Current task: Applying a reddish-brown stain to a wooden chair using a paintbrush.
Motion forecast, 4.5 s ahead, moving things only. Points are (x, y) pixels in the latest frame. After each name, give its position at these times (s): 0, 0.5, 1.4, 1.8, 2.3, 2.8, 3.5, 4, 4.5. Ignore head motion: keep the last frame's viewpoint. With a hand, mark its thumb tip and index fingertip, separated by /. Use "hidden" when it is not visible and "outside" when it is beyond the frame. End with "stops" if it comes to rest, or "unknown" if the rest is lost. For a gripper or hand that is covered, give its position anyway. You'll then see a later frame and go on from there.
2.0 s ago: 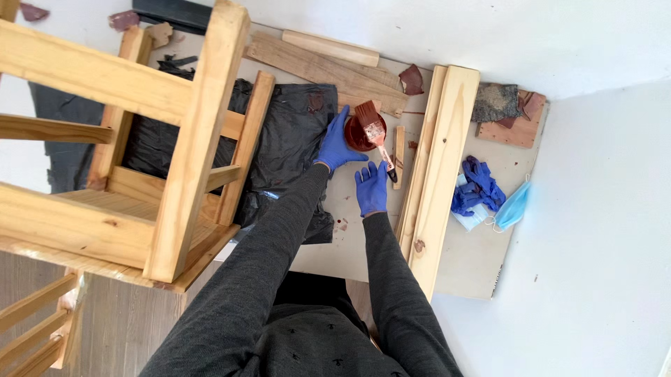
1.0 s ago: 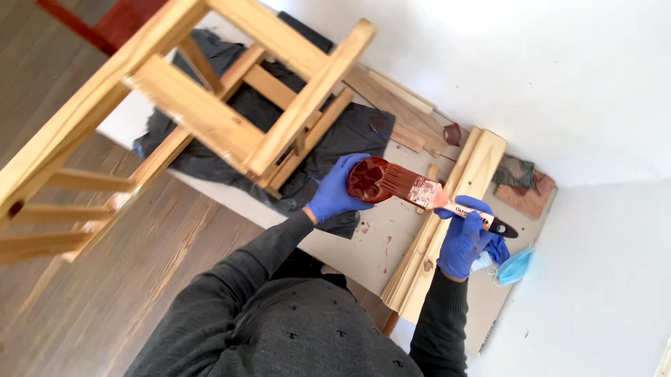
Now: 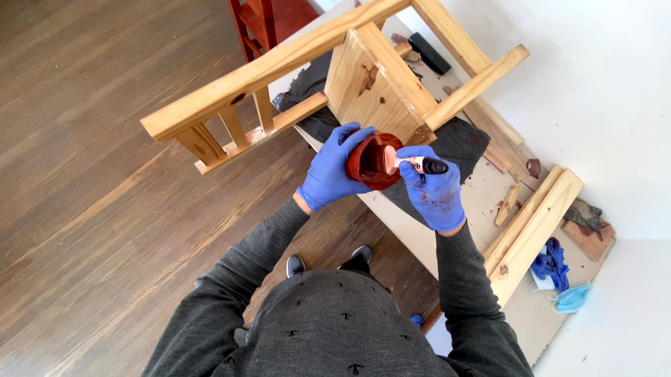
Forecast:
cup of reddish-brown stain: (374, 161) (366, 161) (395, 114) (391, 96) (386, 72) (383, 56) (362, 18) (326, 18) (334, 25)
paintbrush with black-tipped handle: (407, 162) (412, 165) (429, 105) (429, 89) (421, 60) (410, 26) (449, 27) (421, 34) (423, 48)
left hand: (378, 193)/(373, 130) (372, 197)/(361, 129) (405, 143)/(391, 80) (401, 125)/(389, 63) (390, 104)/(385, 37) (382, 87)/(384, 22) (366, 57)/outside (338, 47)/outside (345, 49)/(319, 1)
right hand: (401, 156)/(400, 153) (402, 156)/(408, 157) (418, 95)/(423, 96) (413, 81)/(418, 80) (410, 45)/(412, 45) (403, 5)/(405, 12) (449, 6)/(452, 6) (428, 16)/(429, 21) (423, 30)/(424, 35)

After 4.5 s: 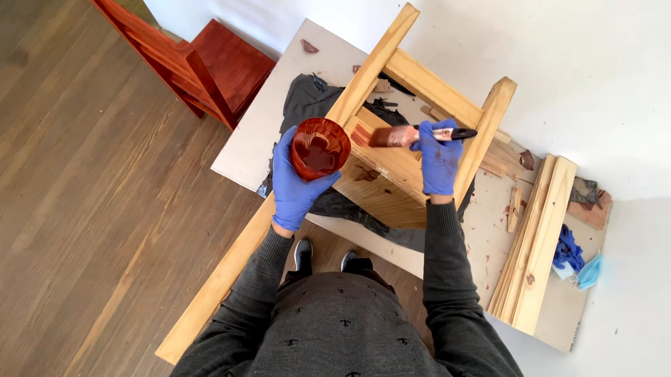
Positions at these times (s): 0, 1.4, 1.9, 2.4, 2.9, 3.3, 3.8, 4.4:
cup of reddish-brown stain: (320, 149) (331, 165) (328, 161) (326, 156) (326, 156) (328, 151) (321, 152) (323, 154)
paintbrush with black-tipped handle: (418, 135) (394, 127) (400, 122) (386, 120) (388, 115) (383, 118) (387, 120) (392, 107)
left hand: (341, 172)/(294, 126) (358, 186)/(301, 150) (354, 183)/(299, 146) (353, 180)/(298, 141) (352, 179)/(298, 139) stops
right hand: (416, 122)/(420, 129) (374, 124)/(382, 133) (371, 123)/(380, 131) (362, 119)/(369, 128) (371, 109)/(378, 119) (361, 115)/(366, 123) (365, 115)/(368, 120) (376, 101)/(379, 108)

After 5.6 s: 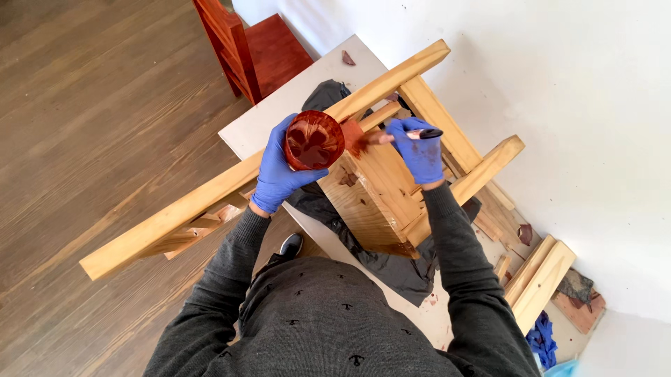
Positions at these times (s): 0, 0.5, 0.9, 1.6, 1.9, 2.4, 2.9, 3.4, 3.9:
cup of reddish-brown stain: (313, 141) (310, 142) (309, 145) (301, 144) (297, 144) (301, 147) (323, 157) (323, 165) (343, 183)
paintbrush with black-tipped handle: (398, 136) (381, 133) (397, 141) (383, 131) (394, 140) (395, 142) (404, 150) (407, 154) (455, 178)
left hand: (329, 175)/(295, 115) (326, 175)/(292, 116) (323, 178)/(291, 118) (315, 177)/(285, 116) (311, 179)/(280, 118) (315, 178)/(283, 119) (335, 192)/(308, 131) (338, 197)/(308, 140) (357, 212)/(331, 157)
right hand: (383, 126)/(385, 132) (363, 124)/(366, 134) (380, 137)/(378, 142) (381, 124)/(375, 120) (392, 129)/(384, 127) (393, 131)/(387, 132) (408, 142)/(399, 142) (407, 145)/(399, 145) (443, 171)/(438, 167)

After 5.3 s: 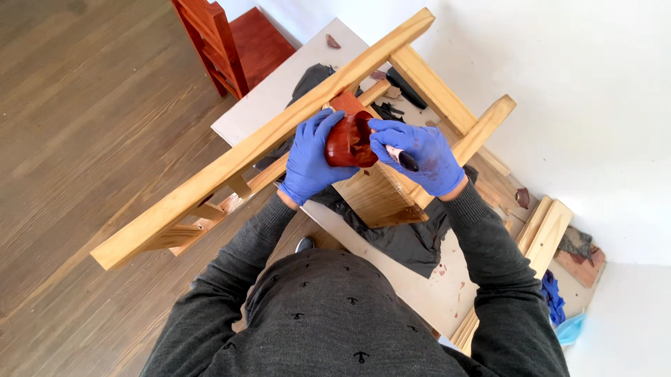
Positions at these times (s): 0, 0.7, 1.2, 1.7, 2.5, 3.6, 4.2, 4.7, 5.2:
cup of reddish-brown stain: (351, 140) (321, 147) (320, 157) (321, 159) (338, 153) (332, 151) (319, 152) (334, 153) (327, 154)
paintbrush with black-tipped handle: (386, 149) (401, 112) (412, 134) (410, 134) (434, 139) (439, 157) (387, 99) (440, 155) (415, 129)
left hand: (361, 171)/(344, 114) (339, 176)/(301, 126) (341, 185)/(299, 137) (342, 187)/(300, 139) (354, 184)/(318, 133) (350, 178)/(314, 128) (339, 180)/(295, 132) (351, 182)/(315, 130) (341, 187)/(309, 131)
right hand: (375, 141)/(378, 147) (382, 104)/(384, 105) (390, 130)/(400, 141) (394, 120)/(395, 131) (419, 128)/(421, 137) (426, 145)/(425, 155) (384, 93)/(379, 102) (430, 144)/(429, 155) (406, 120)/(402, 129)

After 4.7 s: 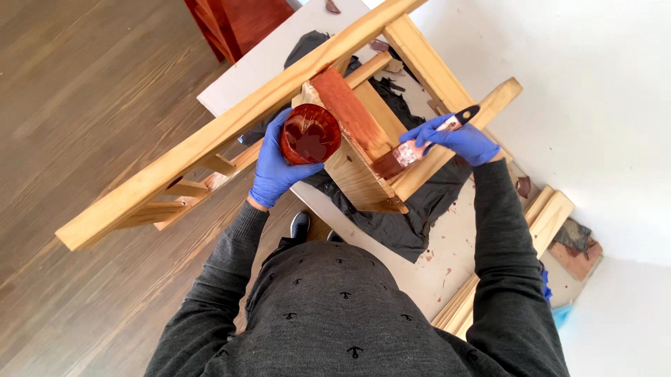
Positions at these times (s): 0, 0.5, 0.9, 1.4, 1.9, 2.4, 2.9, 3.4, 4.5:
cup of reddish-brown stain: (309, 135) (300, 137) (300, 138) (319, 145) (328, 174) (320, 191) (308, 178) (328, 164) (318, 161)
paintbrush with black-tipped handle: (426, 142) (400, 112) (389, 103) (433, 150) (426, 135) (421, 120) (410, 114) (421, 132) (424, 116)
left hand: (326, 168)/(289, 109) (314, 173)/(282, 111) (310, 170)/(284, 112) (329, 181)/(300, 118) (347, 206)/(309, 151) (341, 220)/(298, 171) (329, 210)/(287, 160) (339, 199)/(309, 141) (331, 195)/(301, 137)
right hand: (415, 130)/(414, 141) (390, 102)/(387, 111) (385, 96)/(386, 102) (422, 139)/(419, 149) (418, 122)/(418, 134) (423, 105)/(419, 116) (405, 100)/(404, 112) (418, 117)/(416, 129) (414, 101)/(413, 114)

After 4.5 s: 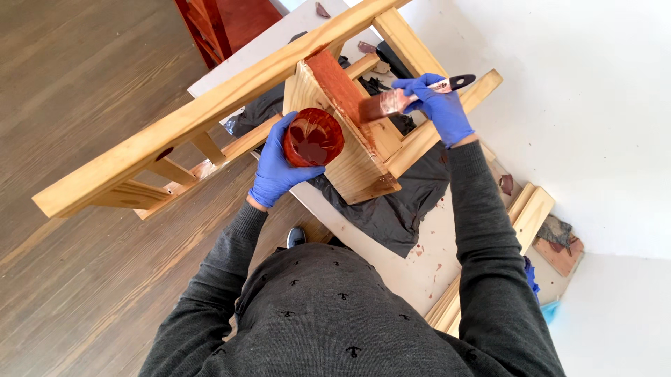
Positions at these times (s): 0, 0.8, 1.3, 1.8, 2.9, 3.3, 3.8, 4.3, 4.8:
cup of reddish-brown stain: (312, 138) (312, 140) (318, 152) (331, 152) (355, 140) (354, 138) (332, 132) (325, 138) (320, 141)
paintbrush with black-tipped handle: (415, 96) (384, 93) (382, 157) (359, 153) (398, 146) (397, 138) (445, 118) (392, 97) (395, 98)
left hand: (325, 173)/(296, 114) (324, 170)/(296, 117) (331, 183)/(304, 123) (346, 183)/(323, 122) (363, 171)/(348, 109) (358, 169)/(349, 108) (338, 166)/(319, 107) (331, 171)/(310, 114) (329, 172)/(305, 116)
right hand: (405, 81)/(404, 95) (367, 82)/(372, 97) (364, 140)/(364, 147) (337, 152)/(343, 153) (369, 152)/(371, 138) (383, 143)/(391, 125) (426, 113)/(434, 109) (374, 87)/(385, 104) (379, 82)/(391, 101)

